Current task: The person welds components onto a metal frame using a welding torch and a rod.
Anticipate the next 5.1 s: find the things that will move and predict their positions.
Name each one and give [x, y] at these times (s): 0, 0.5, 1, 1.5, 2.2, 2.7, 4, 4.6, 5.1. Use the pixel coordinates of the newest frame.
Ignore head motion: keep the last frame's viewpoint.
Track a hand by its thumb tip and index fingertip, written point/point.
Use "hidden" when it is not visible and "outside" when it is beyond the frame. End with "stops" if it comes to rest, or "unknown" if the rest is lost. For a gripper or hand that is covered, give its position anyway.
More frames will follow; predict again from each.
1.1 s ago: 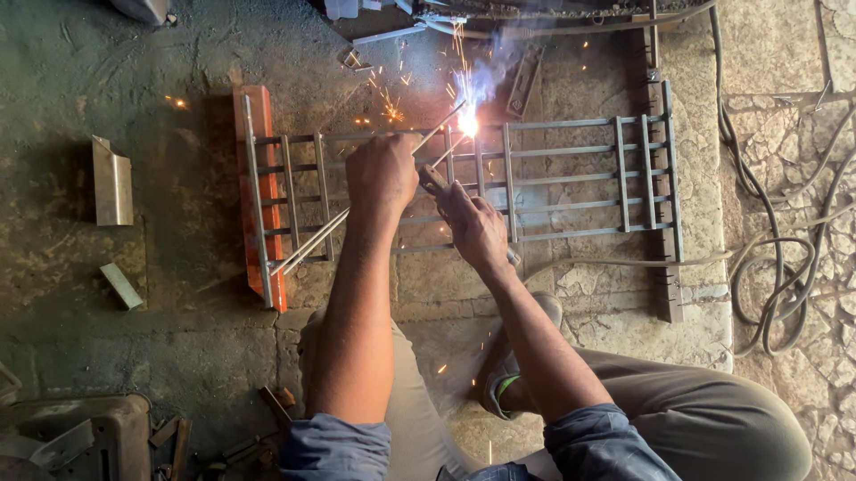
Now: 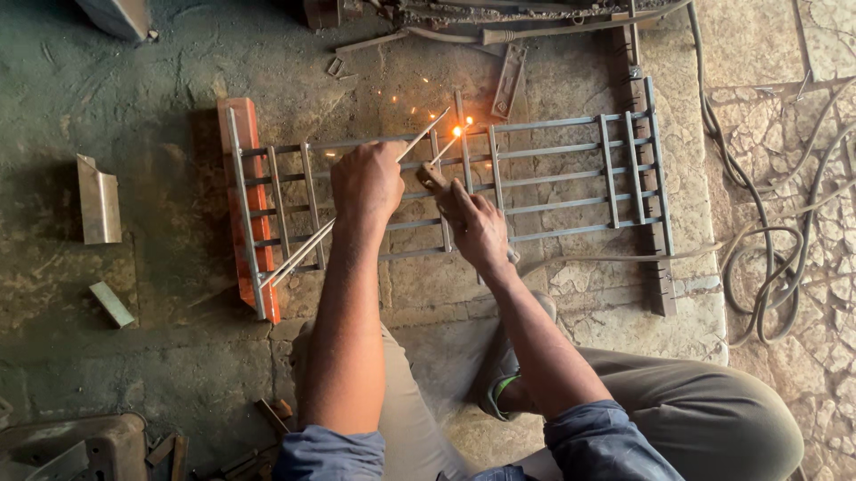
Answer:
welding torch (electrode holder): [448, 200] [459, 199] [461, 198] [461, 198] [463, 200] [451, 207] [428, 267] stops
right hand: [455, 216]/[456, 180] [468, 208]/[466, 173] [471, 215]/[470, 178] [466, 210]/[468, 179] [469, 207]/[465, 182] [464, 224]/[462, 187] [437, 278]/[431, 249] [442, 282]/[432, 249] [442, 284]/[432, 248]

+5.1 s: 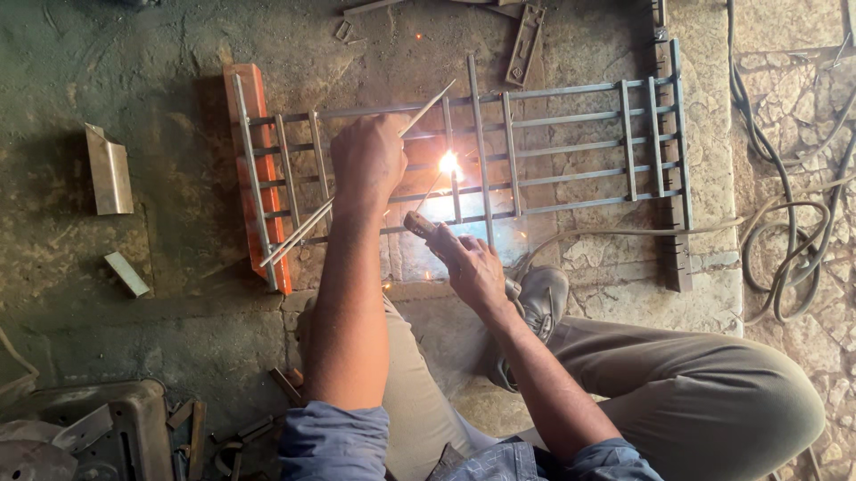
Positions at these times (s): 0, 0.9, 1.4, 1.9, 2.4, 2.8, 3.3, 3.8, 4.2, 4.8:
welding torch (electrode holder): [439, 239] [460, 228] [461, 226] [462, 226] [462, 227] [464, 227] [483, 218] stops
right hand: [453, 259]/[444, 221] [471, 252]/[468, 211] [471, 245]/[468, 209] [472, 248]/[471, 210] [474, 249]/[474, 211] [473, 250]/[475, 212] [493, 244]/[496, 203] [488, 227]/[491, 201] [489, 235]/[494, 202] [490, 233]/[497, 203]

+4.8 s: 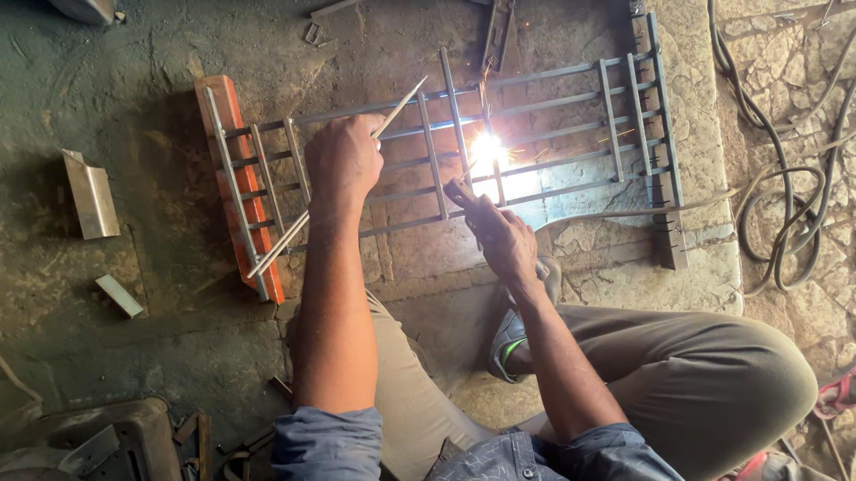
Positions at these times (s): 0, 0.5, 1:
welding torch (electrode holder): [475, 211] [476, 212] [647, 151]
right hand: [479, 226]/[484, 195] [480, 227]/[484, 196] [624, 170]/[655, 146]

